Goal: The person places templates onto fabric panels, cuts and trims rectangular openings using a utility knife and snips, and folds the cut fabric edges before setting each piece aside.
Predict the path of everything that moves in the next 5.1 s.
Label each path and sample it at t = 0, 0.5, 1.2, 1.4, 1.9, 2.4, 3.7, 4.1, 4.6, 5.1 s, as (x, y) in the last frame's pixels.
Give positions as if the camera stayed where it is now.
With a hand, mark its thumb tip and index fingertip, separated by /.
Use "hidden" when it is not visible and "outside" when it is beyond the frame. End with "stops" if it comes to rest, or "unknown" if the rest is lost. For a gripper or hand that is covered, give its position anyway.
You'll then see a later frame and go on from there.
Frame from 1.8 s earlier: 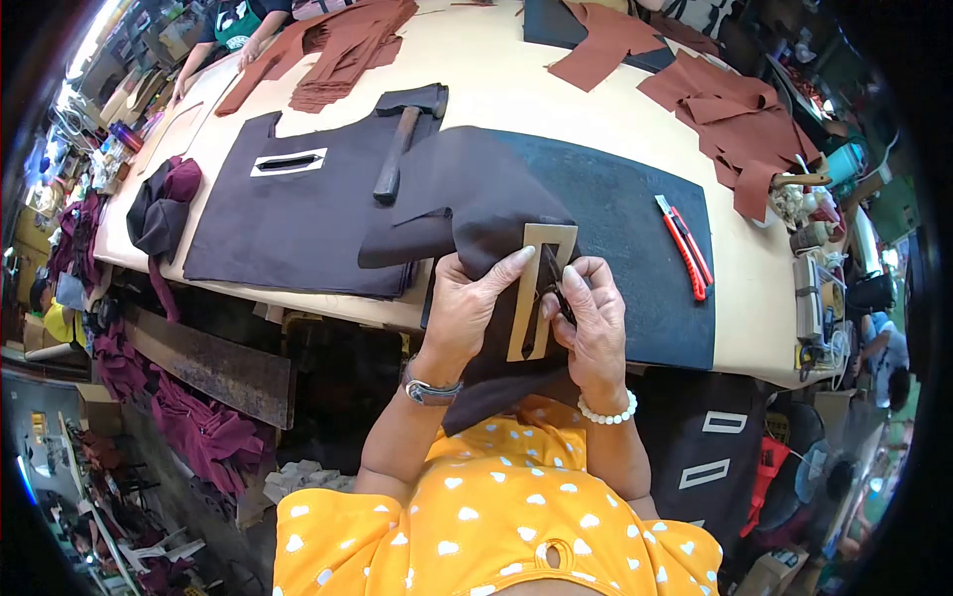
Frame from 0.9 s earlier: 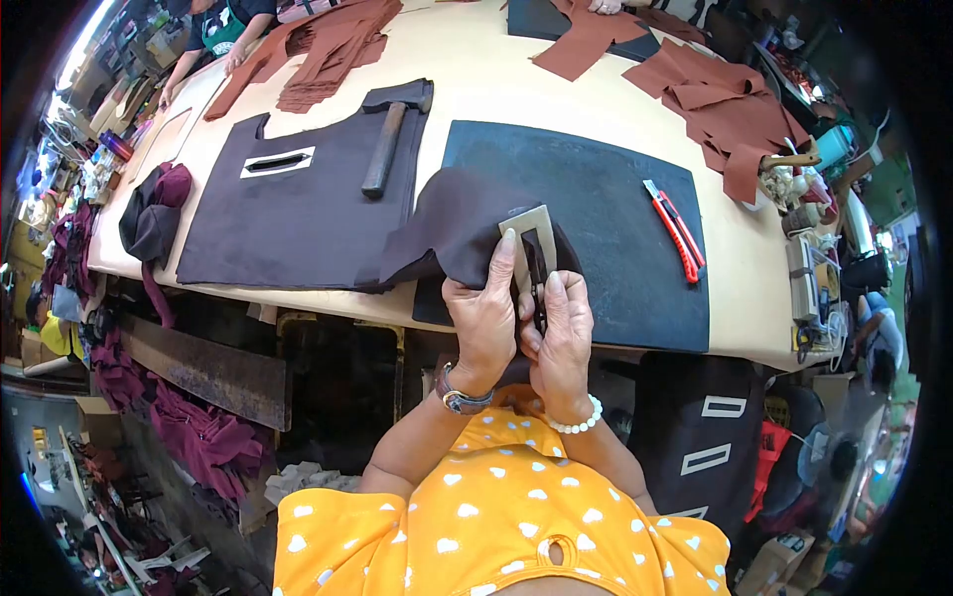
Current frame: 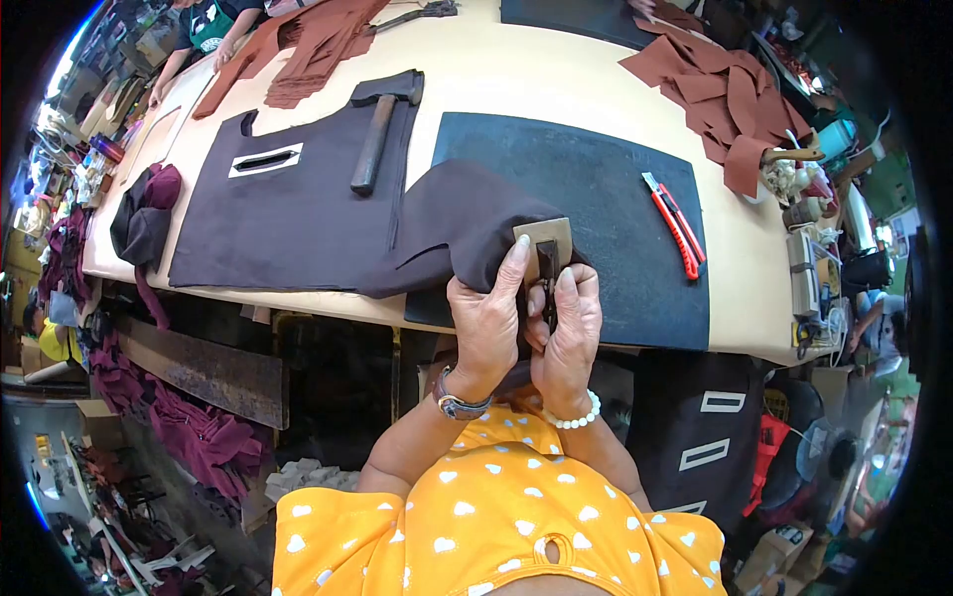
dark brown fabric panel with rectangular template: (488, 234) (494, 232) (488, 247) (490, 247) (481, 262) (471, 283) (498, 307) (497, 311) (480, 312) (471, 309)
black thread snips: (549, 298) (628, 266) (647, 276) stops
left hand: (521, 248)/(524, 236) (516, 229)/(524, 224) (525, 251)/(536, 245) (524, 251)/(534, 246) (462, 225)/(462, 209) (441, 233)/(444, 217) (505, 288)/(516, 276) (506, 288)/(512, 276) (473, 277)/(467, 263) (467, 275)/(459, 261)
right hand: (567, 272)/(564, 280) (622, 265)/(631, 258) (548, 247)/(553, 242) (549, 221)/(550, 217) (545, 312)/(551, 276) (531, 313)/(539, 270) (576, 292)/(584, 269) (541, 282)/(564, 231) (521, 277)/(541, 224) unknown

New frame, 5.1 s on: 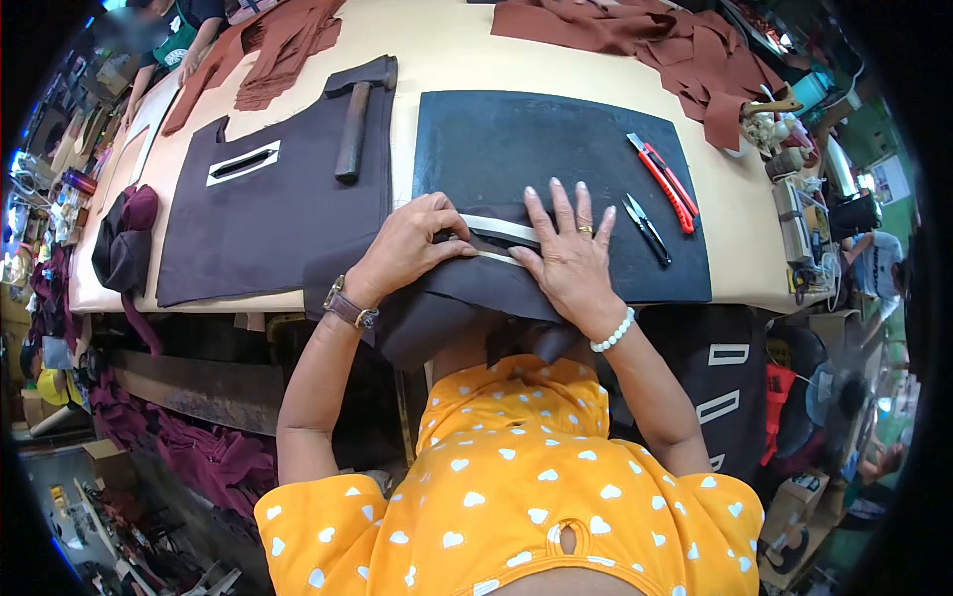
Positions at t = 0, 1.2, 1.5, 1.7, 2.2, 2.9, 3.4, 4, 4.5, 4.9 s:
dark brown fabric panel with rectangular template: (476, 283) (469, 289) (472, 286) (470, 289) (464, 293) (471, 287) (469, 289) (468, 288) (430, 199) (510, 148)
left hand: (468, 249)/(458, 235) (455, 253)/(462, 239) (458, 248)/(459, 241) (454, 253)/(464, 239) (444, 267)/(442, 247) (445, 276)/(451, 249) (444, 277)/(450, 249) (442, 278)/(439, 238) (466, 265)/(421, 223) (552, 233)/(551, 197)

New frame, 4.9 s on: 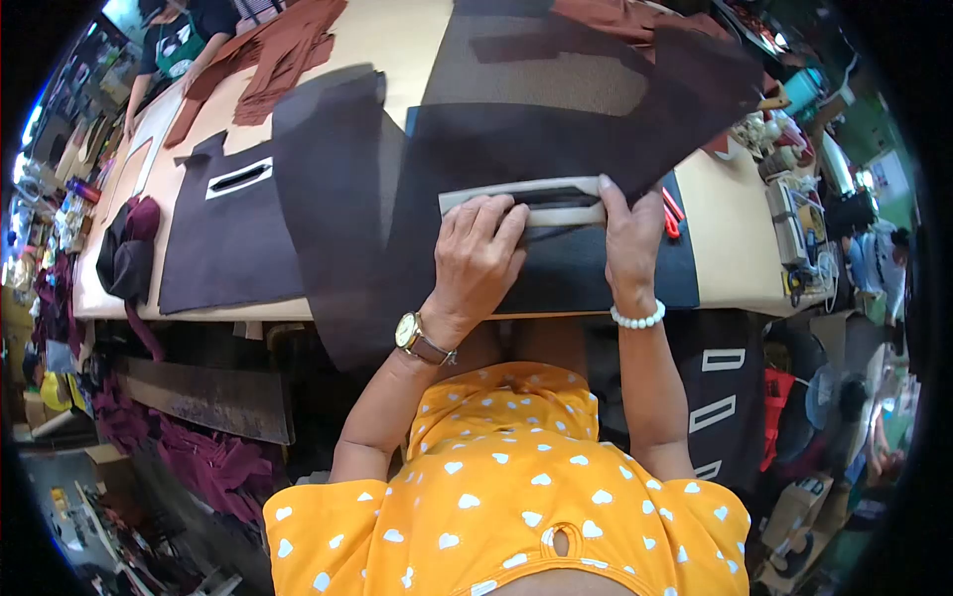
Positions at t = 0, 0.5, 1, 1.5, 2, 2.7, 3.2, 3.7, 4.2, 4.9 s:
dark brown fabric panel with rectangular template: (484, 161) (532, 192) (520, 207) (522, 213) (516, 217) (492, 228) (486, 232) (482, 233) (497, 215) (445, 209)
left hand: (527, 242)/(523, 207) (574, 261)/(560, 243) (565, 272)/(559, 262) (544, 278)/(546, 271) (525, 280)/(524, 270) (456, 289)/(449, 281) (452, 288)/(441, 277) (451, 291)/(440, 276) (469, 252)/(450, 231) (422, 171)/(427, 177)
right hand: (603, 176)/(618, 154) (624, 230)/(649, 207) (642, 242)/(657, 224) (587, 285)/(585, 273) (560, 269)/(572, 231) (547, 269)/(558, 225) (512, 271)/(519, 228) (492, 241)/(502, 190) (515, 141)/(520, 121) (486, 153)/(470, 123)

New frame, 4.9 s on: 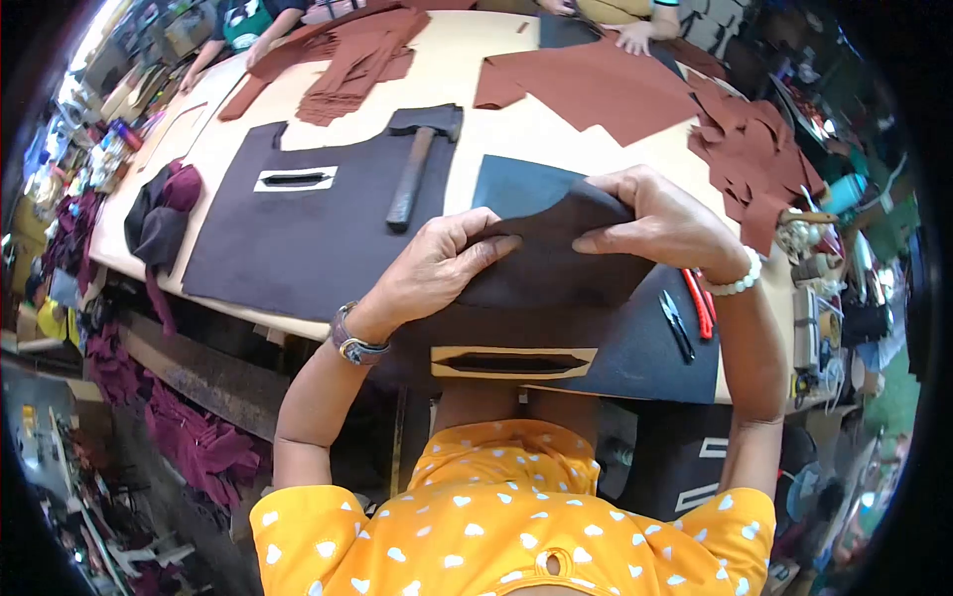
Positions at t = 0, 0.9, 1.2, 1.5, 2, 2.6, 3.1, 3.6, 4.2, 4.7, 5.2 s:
dark brown fabric panel with rectangular template: (529, 298) (351, 101) (298, 24) (276, 113) (297, 227) (295, 237) (295, 230) (284, 232) (286, 225) (285, 226) (313, 239)
wooden-handled hammer: (412, 165) (412, 165) (412, 165) (412, 165) (412, 165) (412, 165) (412, 165) (412, 165) (431, 149) (368, 221) (414, 144)
left hand: (514, 254)/(515, 258) (250, 43)/(244, 49) (183, 35)/(192, 9) (186, 154)/(187, 136) (225, 268)/(211, 254) (219, 267)/(202, 255) (286, 179)/(291, 168) (347, 181)/(334, 163) (368, 189)/(362, 174) (370, 197)/(365, 177) (374, 189)/(360, 156)
right hand: (582, 257)/(569, 216) outside/(515, 1) outside (439, 121)/(431, 108) (401, 276)/(398, 233) (386, 283)/(392, 249) (382, 289)/(388, 254) (431, 220)/(425, 190) (419, 174)/(446, 148) (376, 251)/(375, 211) (389, 201)/(407, 166)

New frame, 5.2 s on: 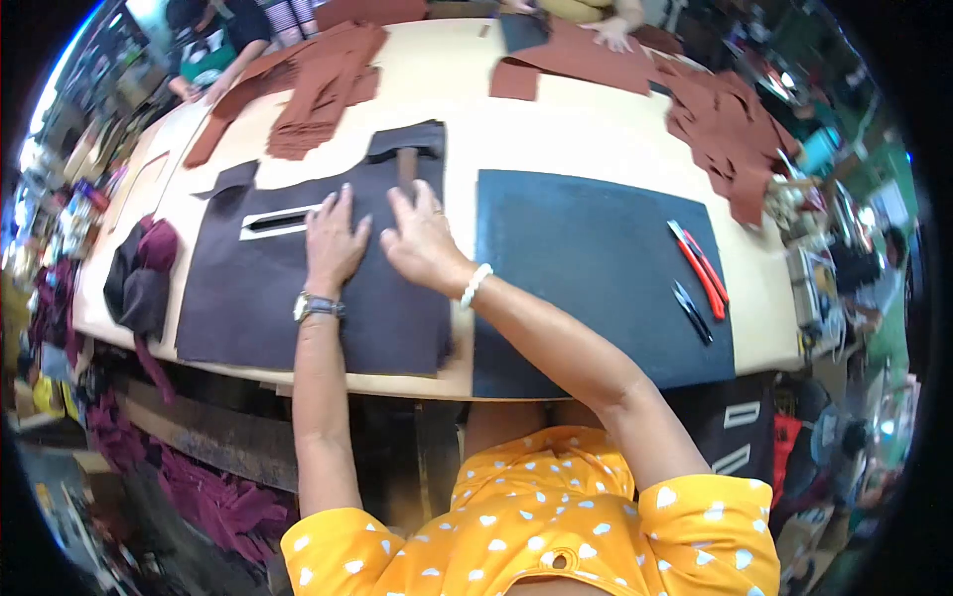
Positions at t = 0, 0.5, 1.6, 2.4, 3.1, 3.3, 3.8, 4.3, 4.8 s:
dark brown fabric panel with rectangular template: hidden (757, 515) (723, 523) (770, 453) (724, 428) (712, 425) (719, 417) (646, 336) (607, 326)
left hand: (367, 220)/(347, 187) (383, 222)/(381, 198) (590, 356)/(582, 318) (669, 460)/(680, 380) (654, 438)/(664, 432) (617, 417)/(617, 420) (640, 276)/(647, 265) (576, 165)/(569, 106) (609, 342)/(603, 290)
right hand: (392, 234)/(403, 194) (709, 423)/(715, 413) (720, 494)/(731, 494) (750, 436)/(772, 400) (687, 421)/(706, 401) (686, 408)/(700, 394) (648, 398)/(658, 385) (628, 305)/(639, 293) (699, 317)/(699, 281)

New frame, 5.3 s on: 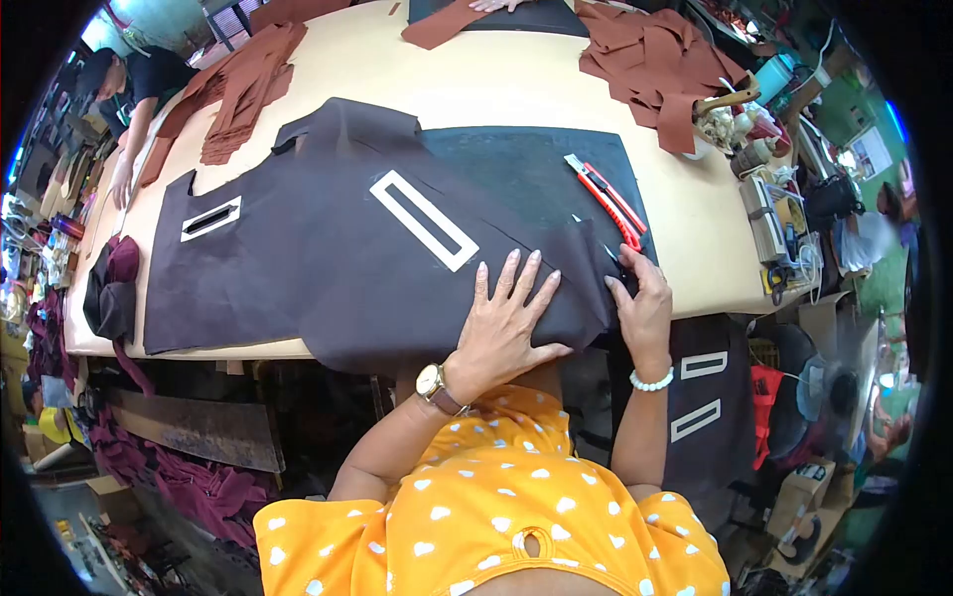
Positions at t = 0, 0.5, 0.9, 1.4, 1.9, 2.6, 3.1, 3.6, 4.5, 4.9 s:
dark brown fabric panel with rectangular template: (424, 253) (425, 258) (445, 265) (446, 262) (427, 251) hidden hidden (392, 250) (407, 248) (414, 247)
black thread snips: (621, 268) (648, 261) (750, 305) (595, 290) (601, 273) stops
red utility knife: (608, 200) (608, 200) (608, 200) (608, 200) (599, 188) (451, 229) (445, 229) (425, 210) (464, 240) (496, 274)
left hand: (564, 335)/(557, 275) (561, 329)/(571, 293) (595, 341)/(601, 305) (587, 358)/(594, 310) (452, 258)/(400, 208) unknown
right hand: (618, 275)/(627, 247) (660, 278)/(661, 271) (746, 313)/(737, 308) (608, 307)/(608, 296) (612, 201)/(625, 190) (465, 245)/(447, 208) (462, 245)/(440, 211) (448, 221)/(428, 205) (490, 257)/(466, 237) (524, 296)/(501, 267)

